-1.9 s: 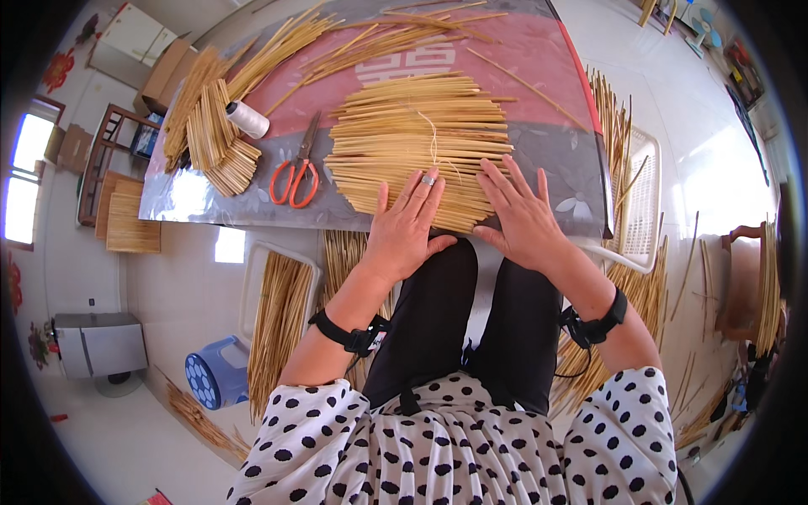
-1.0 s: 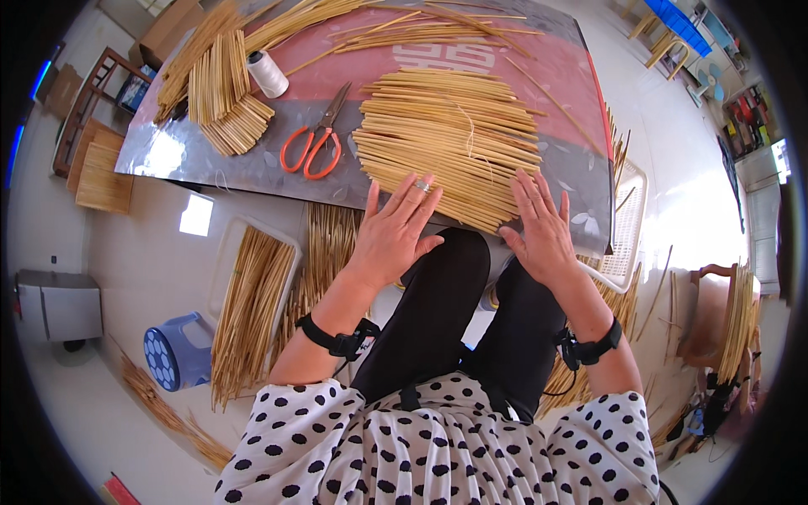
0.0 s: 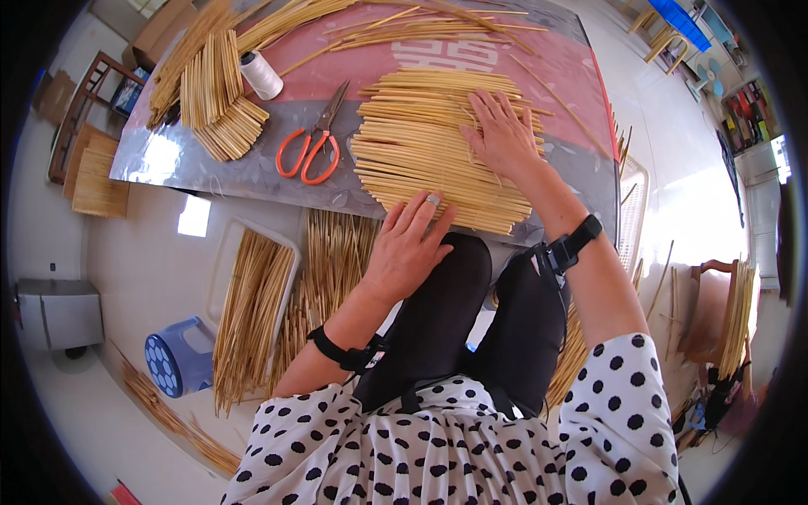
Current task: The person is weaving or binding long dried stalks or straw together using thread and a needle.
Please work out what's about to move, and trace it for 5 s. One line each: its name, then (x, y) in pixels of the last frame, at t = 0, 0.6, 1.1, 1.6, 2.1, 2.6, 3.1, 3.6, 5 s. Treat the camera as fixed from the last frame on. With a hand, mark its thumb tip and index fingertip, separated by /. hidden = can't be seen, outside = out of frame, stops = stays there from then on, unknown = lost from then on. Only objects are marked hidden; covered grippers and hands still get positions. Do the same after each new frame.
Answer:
needle with white thread: (471, 149) (471, 149) (471, 149) (471, 149) (471, 149) (464, 120) (504, 91) (530, 130) (470, 201)
left hand: (444, 248)/(453, 207) (425, 158)/(436, 121) (429, 172)/(428, 124) (453, 191)/(451, 139) (449, 140)/(448, 112) (444, 103)/(443, 104) (471, 86)/(467, 83) (503, 107)/(495, 109) (464, 210)/(461, 212)
right hand: (462, 127)/(475, 95) (443, 264)/(439, 208) (442, 274)/(438, 213) (490, 221)/(504, 169) (499, 221)/(516, 169) (494, 221)/(512, 167) unknown

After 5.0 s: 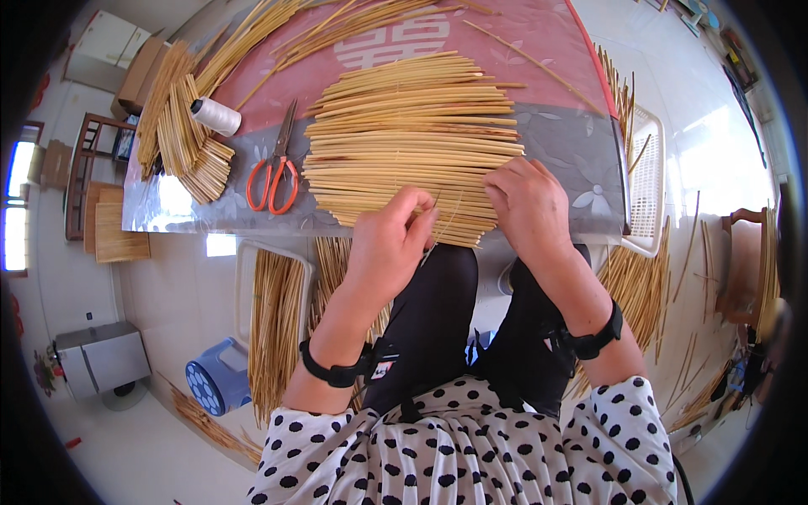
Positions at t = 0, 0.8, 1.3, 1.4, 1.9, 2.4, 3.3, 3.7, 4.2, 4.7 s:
round mat of straw stalks: (413, 146) (417, 146) (418, 145) (418, 144) (419, 145) (413, 148) (411, 163) stops
needle with white thread: (436, 202) (447, 209) (447, 205) (448, 205) (448, 203) (449, 197) (443, 221) stops
left hand: (431, 213)/(430, 214) (443, 214)/(443, 203) (442, 215)/(446, 204) (443, 216)/(447, 205) (440, 214)/(442, 209) (444, 204)/(439, 202) (434, 229)/(432, 223) (430, 229)/(427, 220) stops
right hand: (495, 189)/(491, 184) (495, 200)/(484, 187) (492, 198)/(483, 188) (491, 198)/(482, 188) (491, 200)/(480, 189) (491, 190)/(484, 183) (483, 225)/(485, 218) (467, 219)/(470, 209) (464, 222)/(464, 212) (458, 224)/(462, 213)

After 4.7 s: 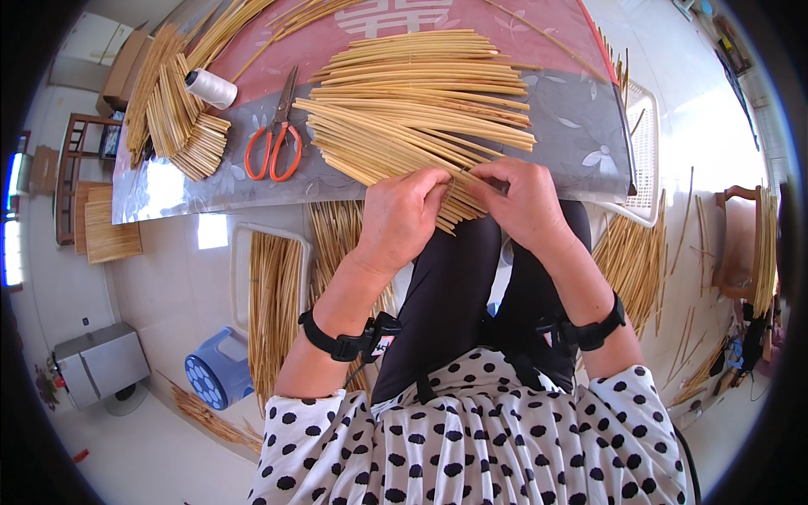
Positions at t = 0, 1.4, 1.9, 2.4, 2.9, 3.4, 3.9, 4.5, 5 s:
left hand: (443, 187)/(444, 175) (428, 198)/(441, 175) (430, 194)/(442, 173) (432, 192)/(443, 173) (433, 189)/(441, 174) (440, 185)/(440, 173) (445, 173)/(433, 176) (456, 160)/(448, 157) (478, 140)/(468, 144)

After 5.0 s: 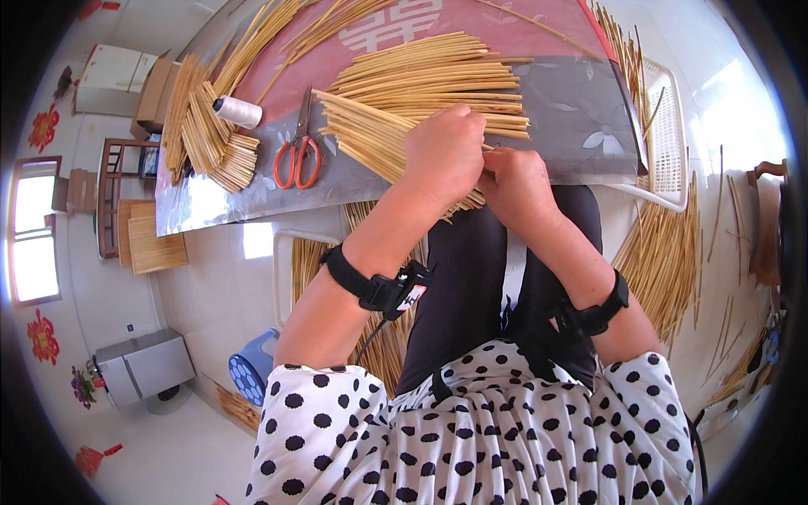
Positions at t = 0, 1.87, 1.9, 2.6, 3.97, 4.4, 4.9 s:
round mat of straw stalks: (417, 120) (425, 138) (426, 139) (421, 131) stops
needle with white thread: hidden (420, 89) (409, 104) (403, 180) (454, 176) stops
left hand: (476, 135)/(468, 140) (378, 73)/(396, 87) (370, 87)/(387, 99) (392, 171)/(397, 176) (444, 187)/(448, 177) unknown

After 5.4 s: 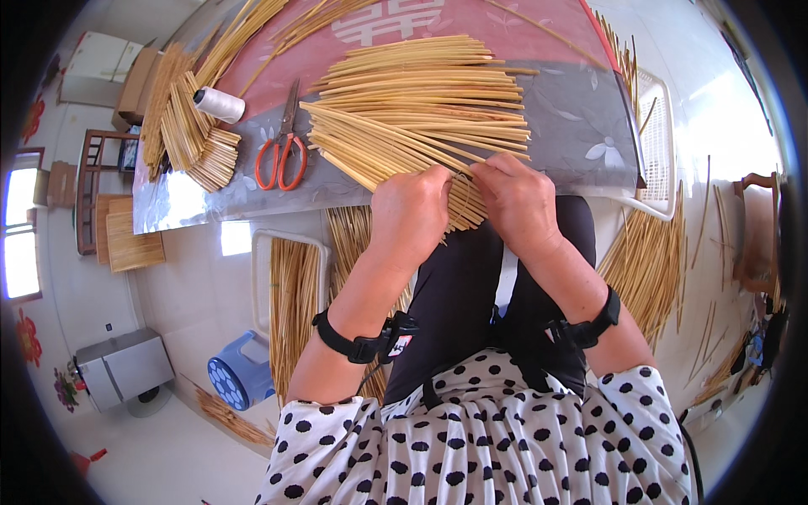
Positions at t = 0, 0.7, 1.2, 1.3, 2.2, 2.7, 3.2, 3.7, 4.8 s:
round mat of straw stalks: (418, 130) (419, 131) (421, 131) (422, 131) (418, 132) (417, 130) (416, 128) (402, 148) (416, 126)
needle with white thread: (453, 177) (453, 180) (456, 178) (456, 179) hidden hidden hidden hidden (459, 24)
left hand: (446, 182)/(446, 180) (443, 186)/(440, 181) (445, 191)/(444, 181) (445, 190)/(443, 182) (452, 175)/(440, 176) (465, 162)/(452, 160) (465, 160)/(456, 160) (508, 113)/(497, 117) outside/(449, 5)
right hand: (487, 183)/(475, 169) (479, 187)/(492, 187) (477, 175)/(477, 172) (479, 174)/(477, 169) (463, 187)/(461, 179) (468, 179)/(466, 174) (470, 182)/(471, 173) (461, 198)/(463, 198) (488, 142)/(485, 124)

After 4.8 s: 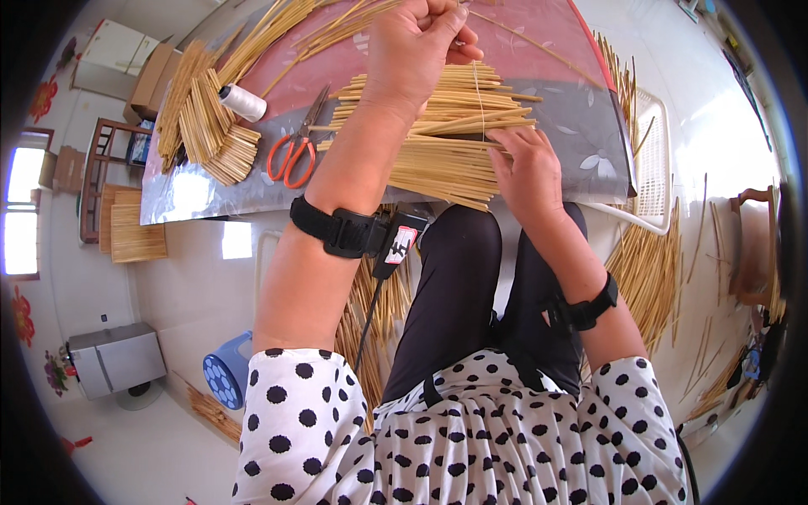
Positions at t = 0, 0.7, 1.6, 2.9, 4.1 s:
needle with white thread: (472, 44) (507, 47) (394, 122) (465, 181) (465, 181)
left hand: (458, 14)/(466, 27) (500, 19)/(505, 35) (382, 104)/(394, 109) unknown
right hand: (493, 151)/(491, 135) (494, 178)/(491, 142) (494, 113)/(489, 90) (484, 93)/(480, 58) (501, 231)/(489, 177)

